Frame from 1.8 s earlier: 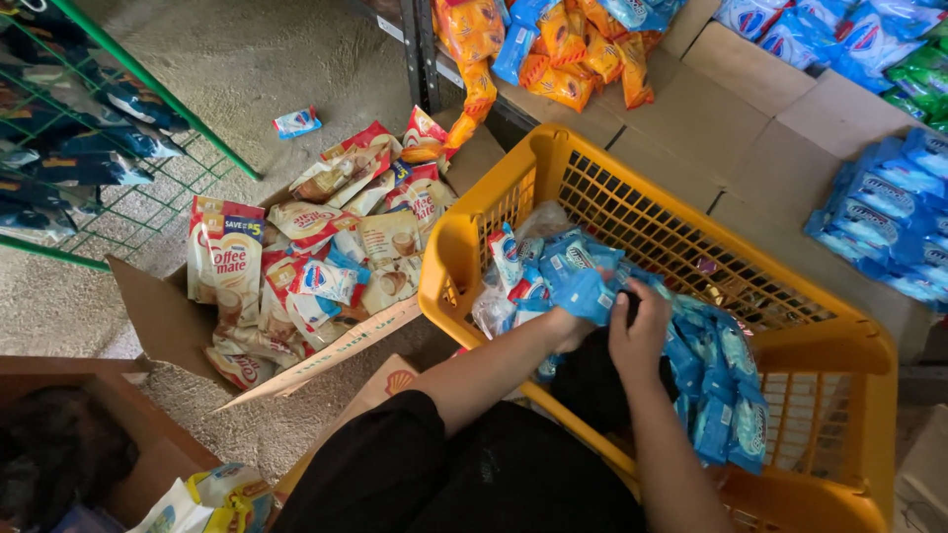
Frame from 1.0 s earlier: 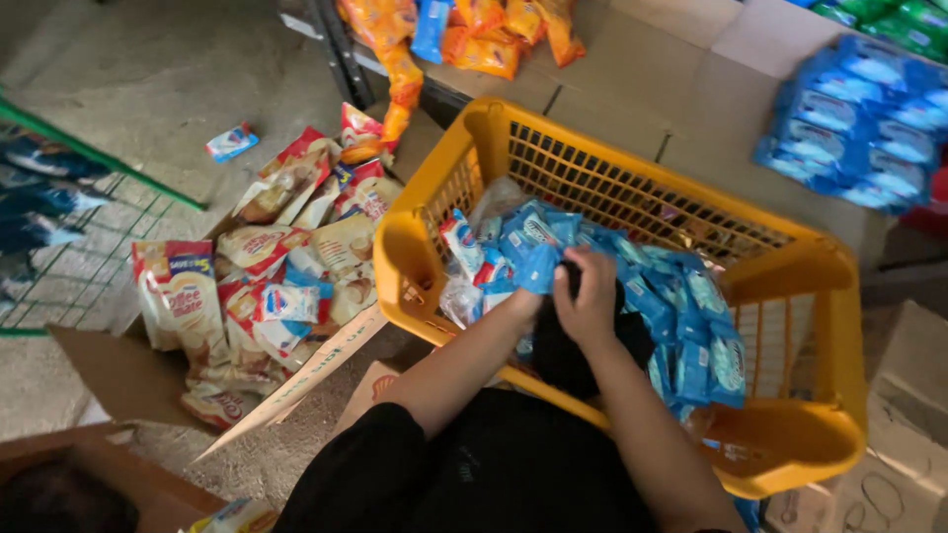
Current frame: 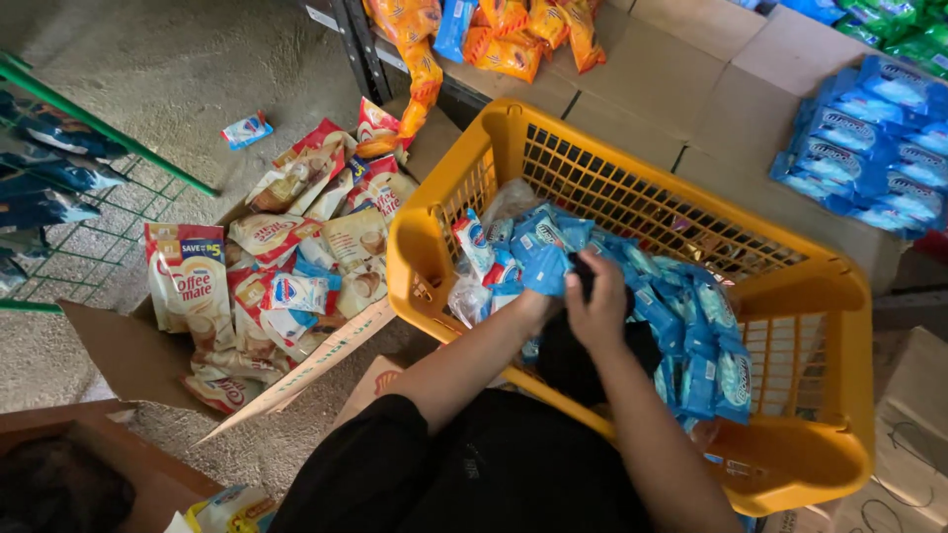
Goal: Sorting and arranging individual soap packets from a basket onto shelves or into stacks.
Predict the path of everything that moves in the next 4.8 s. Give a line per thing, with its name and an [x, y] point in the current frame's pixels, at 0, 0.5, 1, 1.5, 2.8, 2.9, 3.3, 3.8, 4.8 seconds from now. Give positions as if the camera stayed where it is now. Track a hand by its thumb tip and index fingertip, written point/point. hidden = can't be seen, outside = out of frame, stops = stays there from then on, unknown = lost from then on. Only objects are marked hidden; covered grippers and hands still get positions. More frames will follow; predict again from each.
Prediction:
black cloth: [575, 355] [577, 357] [575, 356] [581, 347] [605, 318] [608, 321] [612, 328] [619, 332] [562, 353]
strip of blue Bioderm soap packets: [545, 271] [558, 278] [534, 312] [515, 298] [491, 285] [490, 287] [498, 287] [504, 287] [505, 286]
left hand: [556, 244]/[596, 249] [568, 252]/[595, 254] [608, 275]/[609, 276] [543, 237]/[599, 243] [539, 234]/[591, 231] [541, 235]/[591, 231] [539, 234]/[587, 233] [539, 234]/[586, 234] [535, 234]/[578, 234]
right hand: [568, 276]/[582, 255] [598, 272]/[603, 261] [587, 297]/[584, 288] [587, 265]/[600, 252] [506, 318]/[502, 280] [508, 317]/[503, 278] [527, 301]/[537, 258] [535, 299]/[550, 253] [548, 282]/[558, 244]

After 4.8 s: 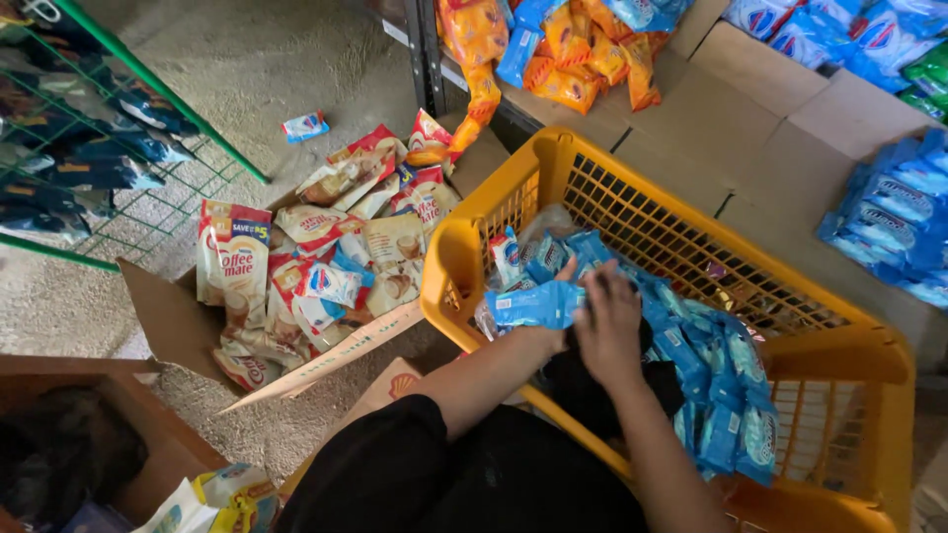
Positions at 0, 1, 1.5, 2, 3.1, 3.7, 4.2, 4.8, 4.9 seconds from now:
black cloth: [585, 378] [654, 367] [641, 370] [626, 376] [618, 377] [618, 380] [625, 369] [616, 375] [631, 359]
strip of blue Bioderm soap packets: [536, 305] [531, 314] [523, 314] [569, 316] [523, 322] [498, 329] [519, 314] [523, 315] [507, 313]
left hand: [573, 258]/[616, 264] [577, 267]/[619, 268] [586, 283]/[610, 273] [581, 264]/[650, 289] [588, 281]/[621, 302] [547, 287]/[573, 292] [567, 267]/[612, 285] [570, 264]/[611, 281] [554, 287]/[577, 264]
right hand: [581, 305]/[596, 270] [561, 328]/[584, 285] [571, 313]/[601, 278] [660, 297]/[673, 277] [596, 314]/[616, 288] [564, 325]/[579, 289] [602, 307]/[620, 280] [612, 309]/[631, 278] [567, 323]/[572, 286]

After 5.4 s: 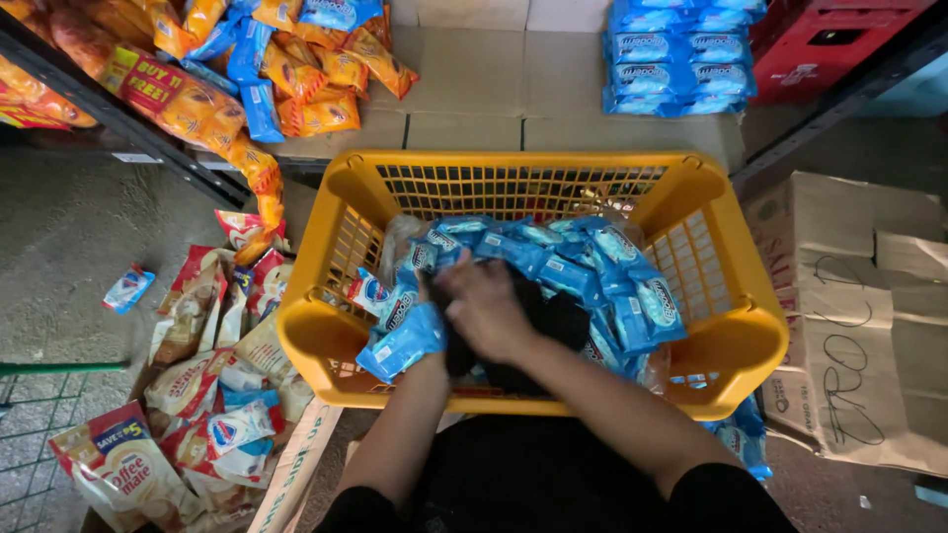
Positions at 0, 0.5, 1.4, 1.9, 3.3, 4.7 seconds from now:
black cloth: [511, 329] [515, 328] [508, 325] [514, 318] [523, 327] [548, 315]
strip of blue Bioderm soap packets: [404, 343] [420, 325] [417, 325] [428, 327] [442, 322] [456, 322]
left hand: [417, 269]/[452, 250] [414, 267]/[466, 249] [412, 266]/[466, 251] [419, 267]/[479, 242] [470, 275]/[498, 257] [465, 275]/[511, 259]
right hand: [449, 310]/[438, 280] [487, 265]/[489, 237] [479, 269]/[474, 239] [511, 244]/[506, 231] [527, 236]/[512, 252] [548, 224]/[543, 231]

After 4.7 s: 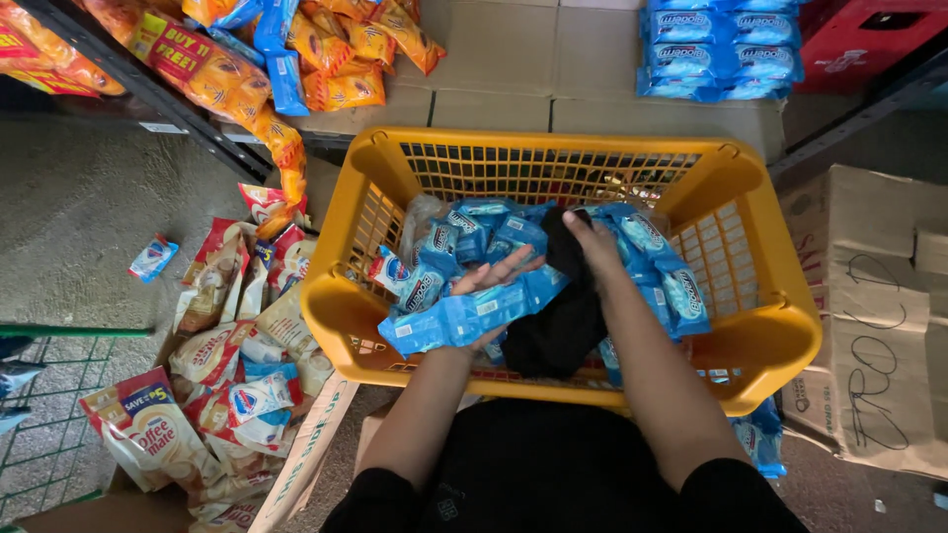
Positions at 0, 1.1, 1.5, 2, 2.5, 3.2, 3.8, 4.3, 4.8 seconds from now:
black cloth: [563, 308] [561, 294] [560, 295] [560, 296] [562, 270] [585, 276] [560, 257] stops
strip of blue Bioderm soap packets: [471, 312] [464, 308] [462, 305] [468, 303] [447, 260] [568, 230] [601, 227] [476, 275] [488, 266]
left hand: [482, 265]/[529, 250] [478, 257]/[510, 238] [469, 260]/[501, 234] [473, 261]/[504, 231] [416, 229]/[450, 190] [547, 297]/[547, 284] [471, 310]/[461, 280] [435, 264]/[452, 286] [481, 282]/[467, 253]
right hand: [567, 215]/[561, 221] [569, 211]/[561, 216] [564, 220]/[559, 214] [590, 204]/[588, 228] [593, 205]/[638, 173] [635, 198]/[621, 183] [671, 194]/[684, 175] [504, 291]/[473, 248] [484, 304]/[495, 231]

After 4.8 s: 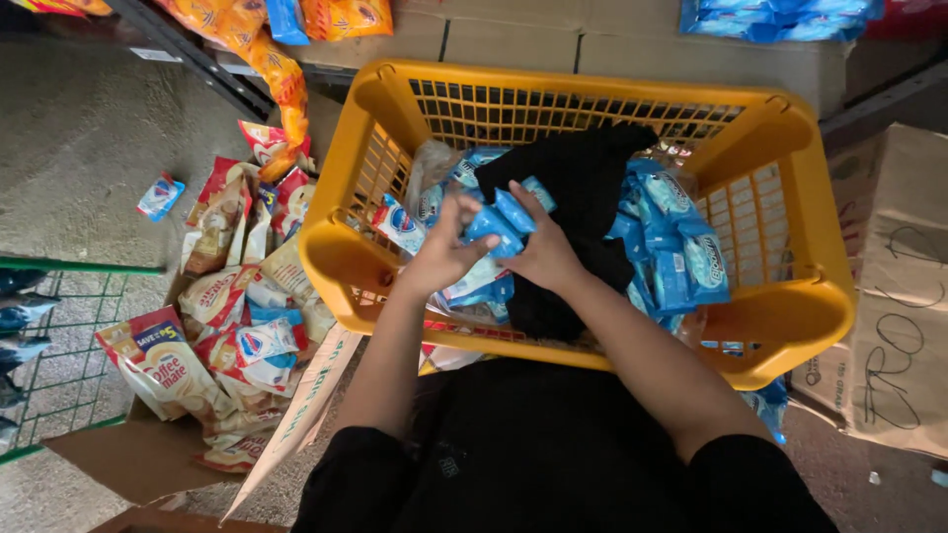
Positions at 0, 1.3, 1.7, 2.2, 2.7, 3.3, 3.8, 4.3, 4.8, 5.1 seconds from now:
strip of blue Bioderm soap packets: [504, 222] [534, 165] [448, 171] [560, 213] [503, 210] [503, 232] [525, 245] [490, 245] [529, 311] [606, 282]
left hand: [495, 239]/[481, 207] [429, 209]/[429, 169] [410, 193]/[378, 148] [509, 291]/[538, 258] [537, 284]/[469, 200] [473, 242]/[527, 182] [528, 259]/[556, 227] [452, 262]/[500, 191] [472, 348]/[515, 226] [490, 283]/[510, 230]
right hand: [497, 263]/[513, 185] [569, 184]/[617, 136] [508, 243]/[525, 198] [584, 185]/[563, 165] [518, 248]/[550, 169] [555, 298]/[557, 227] [566, 297]/[580, 212] [593, 334]/[549, 283] [620, 343]/[610, 286] [667, 318]/[696, 252]

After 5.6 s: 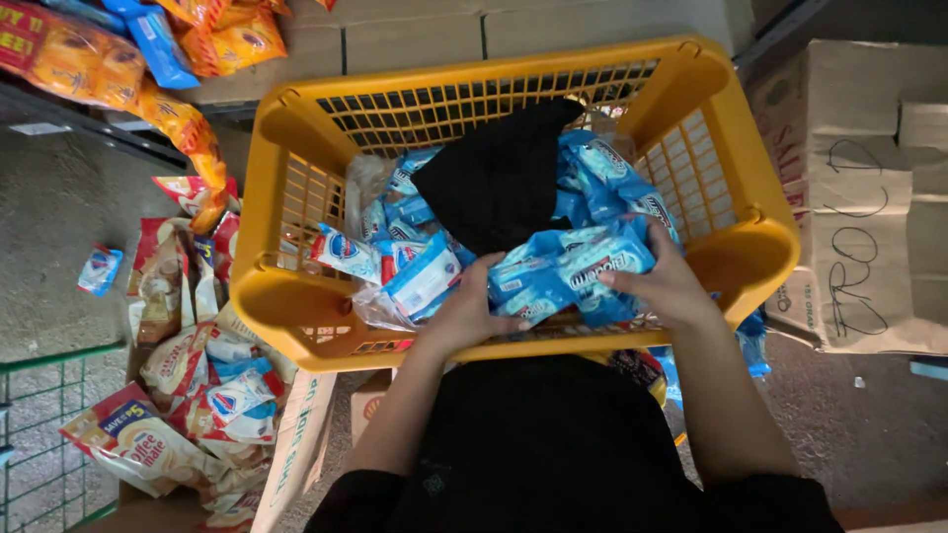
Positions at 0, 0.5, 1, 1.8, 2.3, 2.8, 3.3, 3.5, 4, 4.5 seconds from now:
strip of blue Bioderm soap packets: [570, 272] [573, 287] [566, 275] [564, 290] [536, 260] [556, 274] [546, 267] [563, 267] [560, 279] [554, 273]
left hand: [526, 331]/[498, 256] [569, 354]/[545, 247] [559, 334]/[549, 253] [556, 346]/[513, 254] [551, 315]/[491, 227] [547, 328]/[503, 235] [544, 320]/[496, 227] [572, 341]/[506, 234] [552, 324]/[548, 254] [575, 345]/[549, 259]
right hand: [604, 273]/[619, 219] [574, 336]/[582, 222] [545, 315]/[604, 209] [557, 345]/[583, 271] [540, 325]/[542, 255] [556, 336]/[559, 273] [579, 297]/[544, 268] [605, 251]/[577, 247] [586, 253]/[578, 225] [570, 274]/[597, 198]

